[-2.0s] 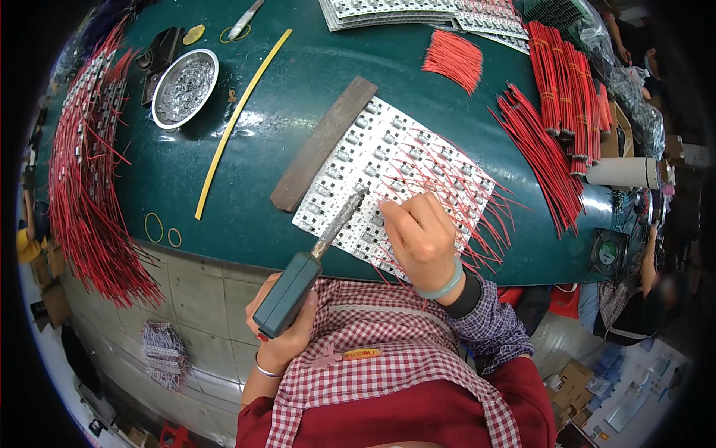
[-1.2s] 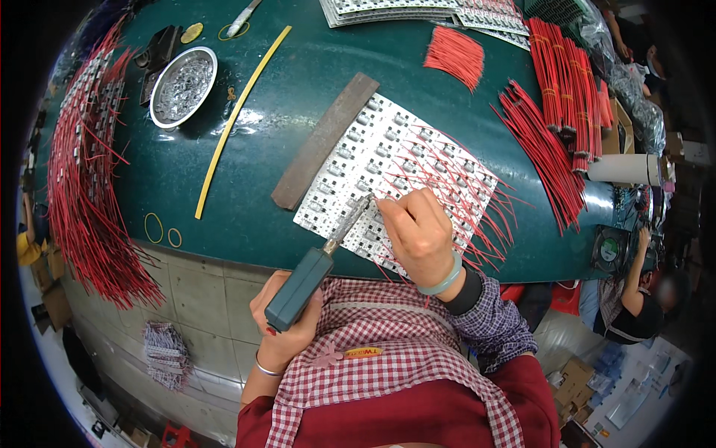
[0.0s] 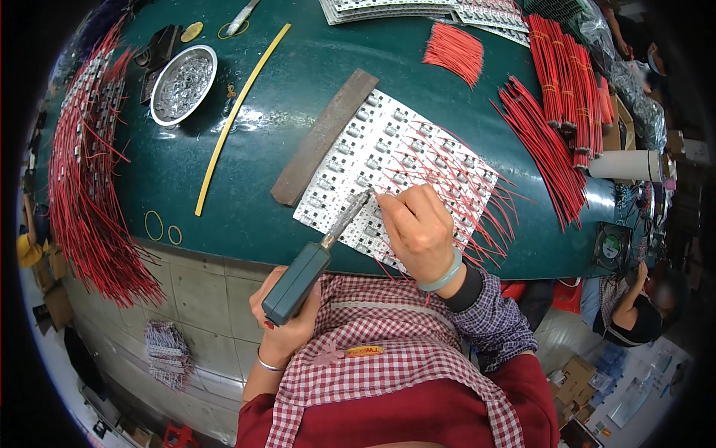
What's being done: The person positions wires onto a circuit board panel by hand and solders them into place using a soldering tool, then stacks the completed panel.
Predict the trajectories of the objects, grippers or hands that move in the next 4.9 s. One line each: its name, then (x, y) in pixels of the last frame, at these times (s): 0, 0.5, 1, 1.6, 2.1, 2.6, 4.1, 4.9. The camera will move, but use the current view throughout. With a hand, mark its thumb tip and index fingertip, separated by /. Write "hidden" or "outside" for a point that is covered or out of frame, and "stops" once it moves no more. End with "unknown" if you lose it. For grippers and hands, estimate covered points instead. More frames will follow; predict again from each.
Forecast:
teal soldering gun: (310, 265) (273, 272) (283, 271) (303, 273) (295, 281) (284, 273) (287, 282) (300, 282)
left hand: (313, 289)/(310, 280) (295, 296)/(285, 279) (300, 296)/(287, 272) (311, 300)/(304, 288) (308, 304)/(301, 293) (301, 294)/(290, 274) (301, 301)/(290, 283) (307, 306)/(299, 291)
right hand: (389, 210)/(385, 197) (388, 211)/(386, 198) (389, 206)/(387, 199) (387, 207)/(384, 201) (387, 207)/(384, 203) (400, 219)/(391, 208) (395, 229)/(388, 222) (380, 225)/(372, 215)

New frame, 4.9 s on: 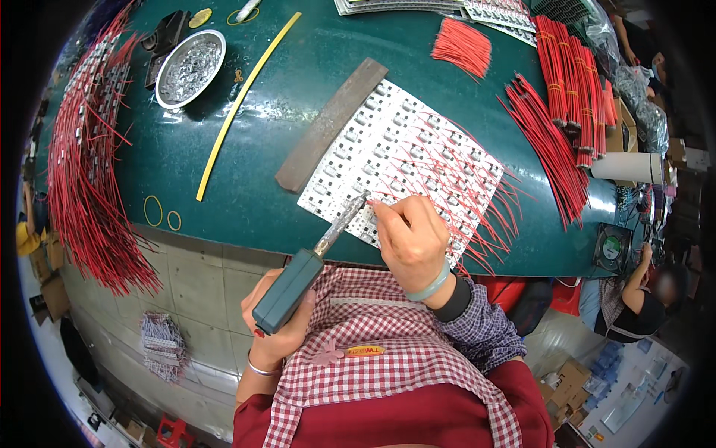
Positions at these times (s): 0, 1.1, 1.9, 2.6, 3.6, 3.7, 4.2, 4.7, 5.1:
teal soldering gun: (301, 271) (298, 272) (290, 278) (286, 281) (302, 279) (303, 280) (287, 286) stops
left hand: (308, 297)/(299, 280) (307, 297)/(300, 284) (302, 300)/(295, 288) (299, 304)/(291, 291) (306, 299)/(300, 289) (306, 300)/(299, 290) (297, 306)/(290, 292) stops
right hand: (384, 215)/(377, 204) (383, 221)/(381, 206) (384, 217)/(380, 206) (415, 251)/(406, 238) (389, 213)/(380, 208) unknown

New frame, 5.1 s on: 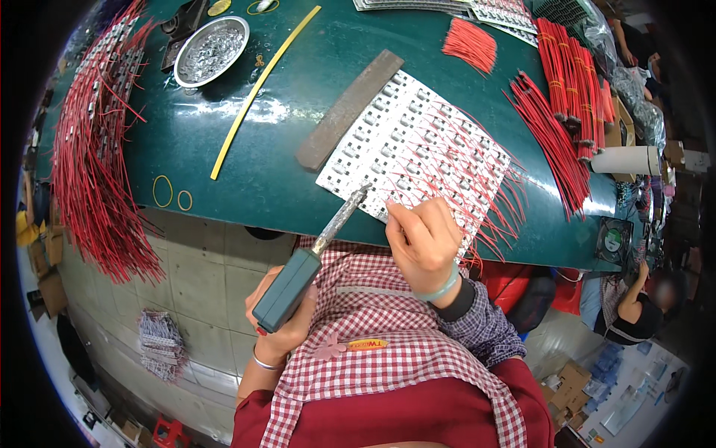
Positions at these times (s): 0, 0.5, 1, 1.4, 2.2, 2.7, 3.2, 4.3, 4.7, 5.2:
teal soldering gun: (300, 270) (308, 269) (312, 268) (303, 275) (296, 275) (304, 279) (303, 281) (299, 285) (306, 283) (285, 290)
short red wire: hidden hidden hidden hidden (392, 225) (380, 207) (380, 207) (369, 214) stops
left hand: (308, 294)/(301, 280) (314, 291)/(307, 277) (314, 288)/(308, 277) (309, 295)/(305, 283) (303, 296)/(298, 283) (309, 301)/(303, 289) (309, 300)/(305, 290) (306, 302)/(301, 291) (306, 302)/(303, 291) (299, 305)/(292, 292)
right hand: (396, 215)/(394, 204) (391, 214)/(389, 201) (390, 213)/(385, 200) (388, 214)/(386, 202) (406, 232)/(404, 220) (389, 214)/(387, 207) (393, 215)/(388, 207) (378, 224)/(377, 216) stops

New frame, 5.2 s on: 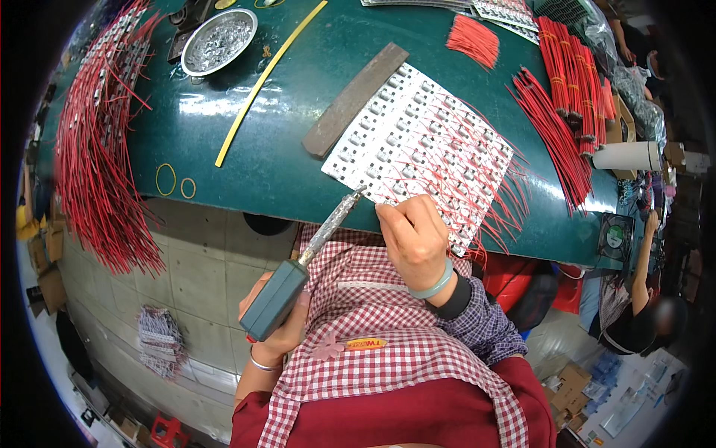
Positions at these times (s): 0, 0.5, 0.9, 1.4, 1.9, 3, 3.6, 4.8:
teal soldering gun: (288, 281) (263, 224) (284, 210) (307, 186) (302, 173) (338, 134) (341, 134) (346, 129)
short red wire: (377, 204) (392, 225) hidden hidden hidden hidden hidden hidden
left hand: (301, 296)/(294, 283) (295, 251)/(274, 220) (308, 232)/(289, 209) (336, 212)/(319, 196) (329, 199)/(313, 172) (361, 178)/(359, 149) (358, 183)/(360, 149) (366, 176)/(368, 146)
right hand: (387, 216)/(384, 205) (487, 134)/(491, 130) (470, 49)/(473, 50) (474, 43)/(478, 41) (488, 42)/(482, 34) (460, 79)/(461, 77) (464, 77)/(466, 76) (465, 80)/(467, 76)

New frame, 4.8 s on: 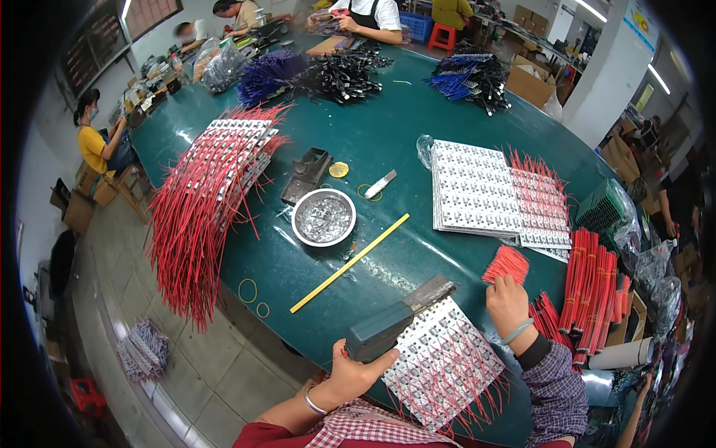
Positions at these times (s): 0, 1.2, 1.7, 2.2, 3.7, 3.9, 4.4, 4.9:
small bunch of short red wires: hidden (501, 285) (504, 289) (474, 310) (448, 311) (447, 310) (448, 311) (442, 314)
left hand: (388, 360)/(396, 341) (399, 347)/(398, 333) (395, 351)/(391, 326) (399, 346)/(395, 324) (388, 357)/(384, 348) stops
right hand: (492, 297)/(495, 294) (491, 305)/(493, 301) (493, 308)/(493, 305) (480, 313)/(478, 309) (459, 318)/(453, 309) (458, 318)/(452, 310) (460, 320)/(454, 309) (450, 327)/(448, 314)

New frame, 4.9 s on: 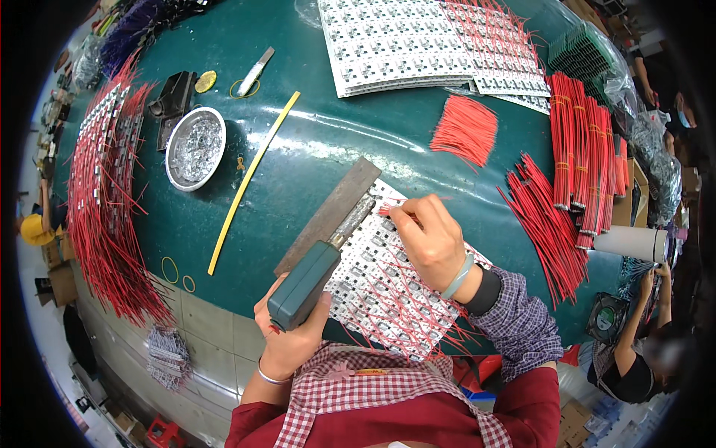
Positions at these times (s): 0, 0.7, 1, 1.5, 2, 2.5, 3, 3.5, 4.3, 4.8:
small bunch of short red wires: (387, 212) (386, 213) (384, 213) (383, 215) (386, 215) (386, 214) (384, 213) (386, 217) (398, 227) (384, 221)
right hand: (404, 226)/(393, 212) (397, 229)/(392, 213) (398, 228)/(391, 214) (397, 231)/(392, 216) (402, 229)/(396, 213) (400, 228)/(395, 213) (400, 229)/(394, 213) (405, 230)/(396, 215) (419, 230)/(410, 225) (400, 225)/(394, 218)

